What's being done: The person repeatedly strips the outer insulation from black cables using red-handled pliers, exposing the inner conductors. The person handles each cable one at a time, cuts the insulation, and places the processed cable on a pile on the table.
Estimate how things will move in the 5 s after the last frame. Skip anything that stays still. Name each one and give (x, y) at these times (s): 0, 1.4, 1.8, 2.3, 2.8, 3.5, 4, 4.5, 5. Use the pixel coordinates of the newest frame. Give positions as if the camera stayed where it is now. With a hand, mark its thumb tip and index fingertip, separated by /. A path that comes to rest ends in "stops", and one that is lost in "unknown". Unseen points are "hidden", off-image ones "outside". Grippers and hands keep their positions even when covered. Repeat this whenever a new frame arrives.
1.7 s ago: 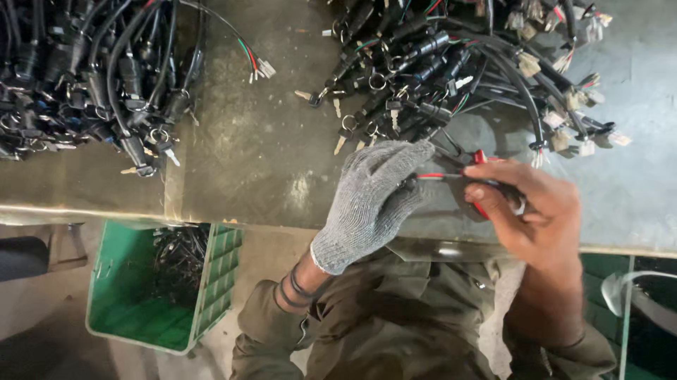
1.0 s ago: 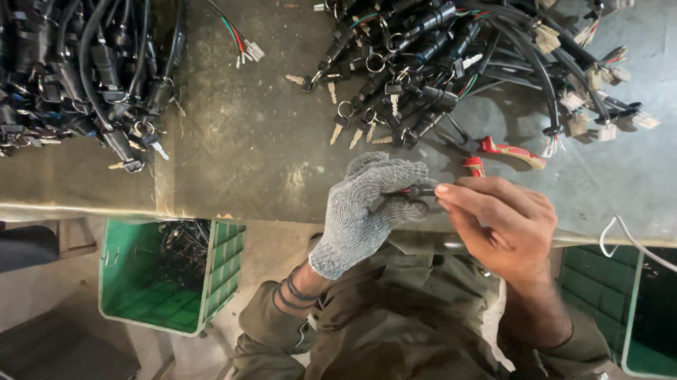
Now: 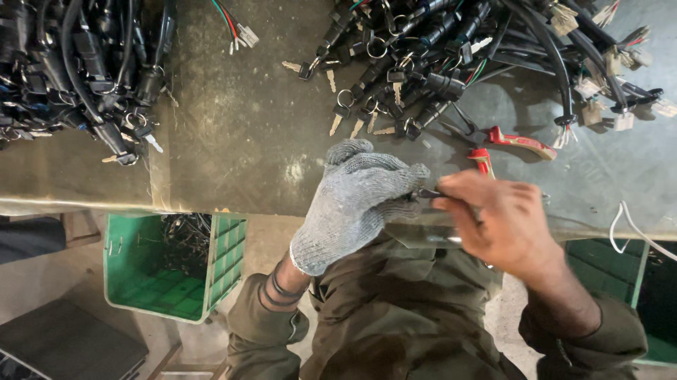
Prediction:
red-handled pliers: (488, 145) (488, 145) (488, 145) (488, 145) (488, 145) (488, 145) (488, 145) (488, 145) (491, 166)
black cable with key switch: (423, 194) (403, 193) (416, 196) (428, 196) (405, 195) (380, 225) (353, 171) (360, 202) (350, 198)
left hand: (398, 207)/(420, 175) (392, 201)/(408, 156) (409, 206)/(419, 161) (407, 206)/(425, 187) (396, 218)/(389, 204) (380, 253)/(374, 235) (377, 186)/(371, 171) (411, 220)/(400, 191) (400, 202)/(406, 160)
right hand: (446, 201)/(446, 183) (435, 196)/(437, 188) (435, 197)/(433, 190) (441, 194)/(442, 186) (500, 191)/(496, 139) (610, 140)/(592, 143) (405, 201)/(417, 170) (413, 207)/(419, 181) (477, 175)/(505, 156)

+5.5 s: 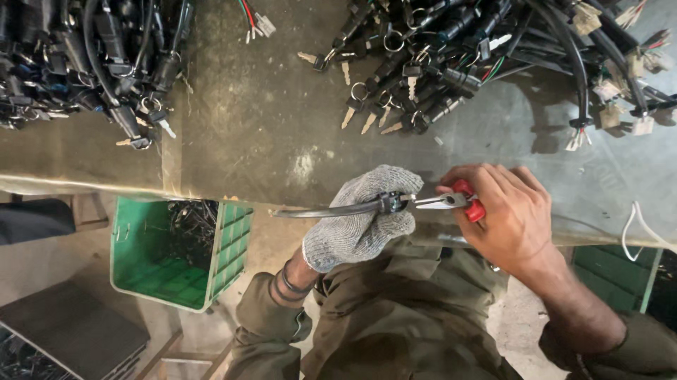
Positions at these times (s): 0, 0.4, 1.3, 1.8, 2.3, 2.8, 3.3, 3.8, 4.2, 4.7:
red-handled pliers: (467, 201) (473, 196) (483, 199) (469, 200) (468, 224) (461, 236) (485, 203) (466, 211) (458, 203) (463, 221)
black cable with key switch: (358, 208) (359, 211) (371, 185) (371, 216) (362, 234) (368, 261) (368, 181) (379, 191) (370, 194) (377, 201)
left hand: (414, 221)/(411, 185) (414, 227)/(411, 191) (410, 215)/(421, 197) (418, 236)/(417, 175) (407, 234)/(425, 186) (402, 234)/(425, 197) (392, 215)/(410, 178) (406, 232)/(429, 177) (397, 231)/(414, 184) (402, 237)/(425, 184)
right hand: (453, 203)/(457, 186) (454, 193)/(465, 177) (448, 177)/(496, 190) (446, 190)/(472, 180) (430, 234)/(449, 218) (425, 243)/(427, 219) (458, 181)/(475, 166) (426, 197)/(471, 204) (445, 206)/(455, 188) (424, 208)/(466, 210)

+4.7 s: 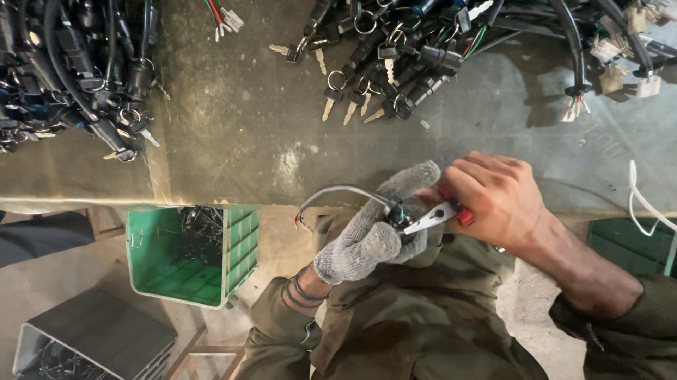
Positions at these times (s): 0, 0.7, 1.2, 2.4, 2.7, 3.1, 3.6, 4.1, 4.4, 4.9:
red-handled pliers: (455, 208) (448, 186) (447, 203) (460, 211) (462, 209) (460, 200) (463, 215) (484, 137) (504, 119) (504, 119)
black cable with key switch: (366, 193) (355, 190) (361, 196) (365, 200) (363, 198) (364, 198) (366, 205) (353, 190) (383, 194) (354, 220)
left hand: (392, 229)/(416, 171) (383, 223)/(401, 170) (383, 234)/(407, 185) (389, 242)/(418, 189) (390, 232)/(420, 182) (390, 236)/(419, 191) (394, 241)/(421, 195) (369, 211)/(403, 176) (377, 204)/(387, 183) (385, 230)/(387, 214)
right hand: (418, 195)/(461, 194) (436, 180)/(447, 165) (442, 195)/(440, 174) (450, 195)/(468, 188) (438, 185)/(468, 186) (448, 184)/(451, 166) (454, 190)/(471, 190) (439, 167)/(485, 114) (399, 217)/(429, 172) (428, 206)/(423, 178)

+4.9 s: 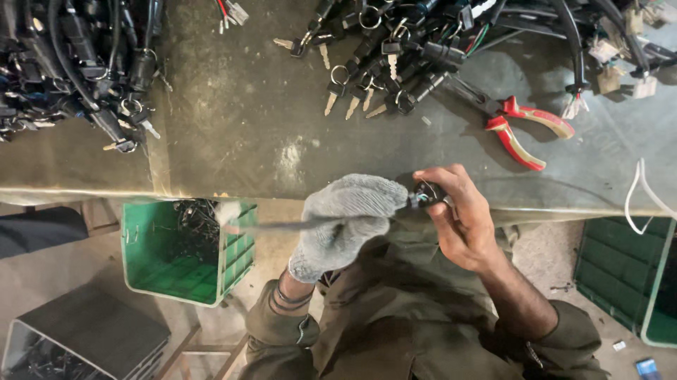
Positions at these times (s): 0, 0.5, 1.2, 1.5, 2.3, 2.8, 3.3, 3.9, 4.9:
black cable with key switch: (354, 214) (348, 222) (348, 154) (348, 156) (341, 189) (340, 194) (343, 184) (484, 177) (364, 179)
left hand: (385, 224)/(388, 208) (385, 233)/(388, 219) (381, 165)/(381, 149) (390, 194)/(396, 165) (379, 237)/(384, 222) (391, 221)/(393, 205) (389, 203)/(386, 185) (456, 212)/(461, 187) (406, 194)/(383, 168)
right hand: (428, 202)/(423, 174) (423, 208)/(418, 182) (422, 191)/(433, 166) (437, 203)/(417, 196) (432, 198)/(418, 189) (422, 208)/(417, 186) (410, 211)/(411, 177) (536, 110)/(474, 147) (422, 190)/(430, 153)

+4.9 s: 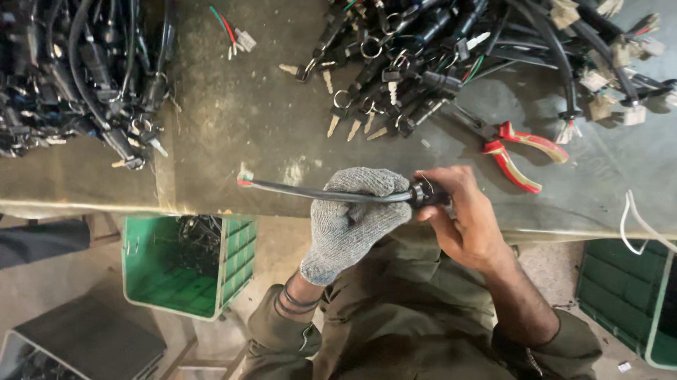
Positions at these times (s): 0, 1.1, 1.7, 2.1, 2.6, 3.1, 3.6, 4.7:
black cable with key switch: (365, 197) (365, 183) (369, 166) (386, 151) (386, 172) (399, 146) (425, 150) (403, 148)
left hand: (406, 214)/(383, 188) (405, 217)/(395, 182) (406, 203)/(399, 172) (414, 206)/(402, 163) (428, 236)/(436, 201) (416, 214)/(423, 196) (394, 222)/(393, 166) (379, 201)/(382, 180)
right hand: (421, 209)/(429, 174) (413, 217)/(414, 186) (413, 208)/(413, 181) (419, 205)/(417, 197) (428, 218)/(414, 212) (425, 216)/(398, 209) (425, 206)/(416, 175) (401, 179)/(426, 137)

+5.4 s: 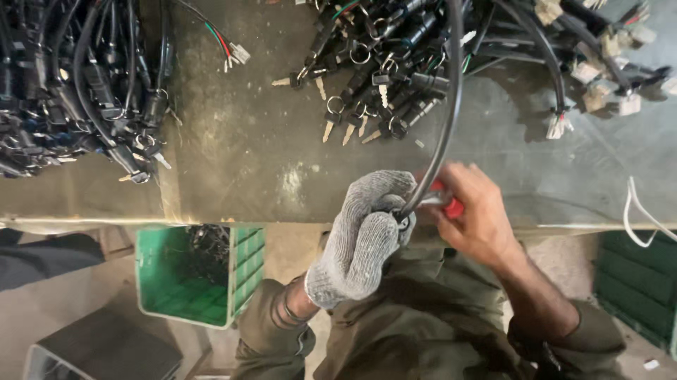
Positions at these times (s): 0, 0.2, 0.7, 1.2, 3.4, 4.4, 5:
red-handled pliers: (449, 201) (428, 205) (433, 202) (441, 212) (452, 143) stops
black cable with key switch: (434, 169) (434, 170) (429, 164) (441, 165) (190, 41) stops
black cable with key switch: hidden hidden hidden hidden hidden (360, 194) (346, 184)
left hand: (386, 220)/(399, 183) (383, 224)/(386, 181) (410, 237)/(389, 175) (401, 226)/(390, 182) (382, 147)/(363, 94) (409, 200)/(422, 201) (363, 195)/(393, 196)
right hand: (426, 209)/(427, 187) (405, 209)/(420, 185) (417, 202)/(427, 183) (429, 211)/(444, 199) outside (375, 266)/(364, 252) (417, 218)/(421, 181)

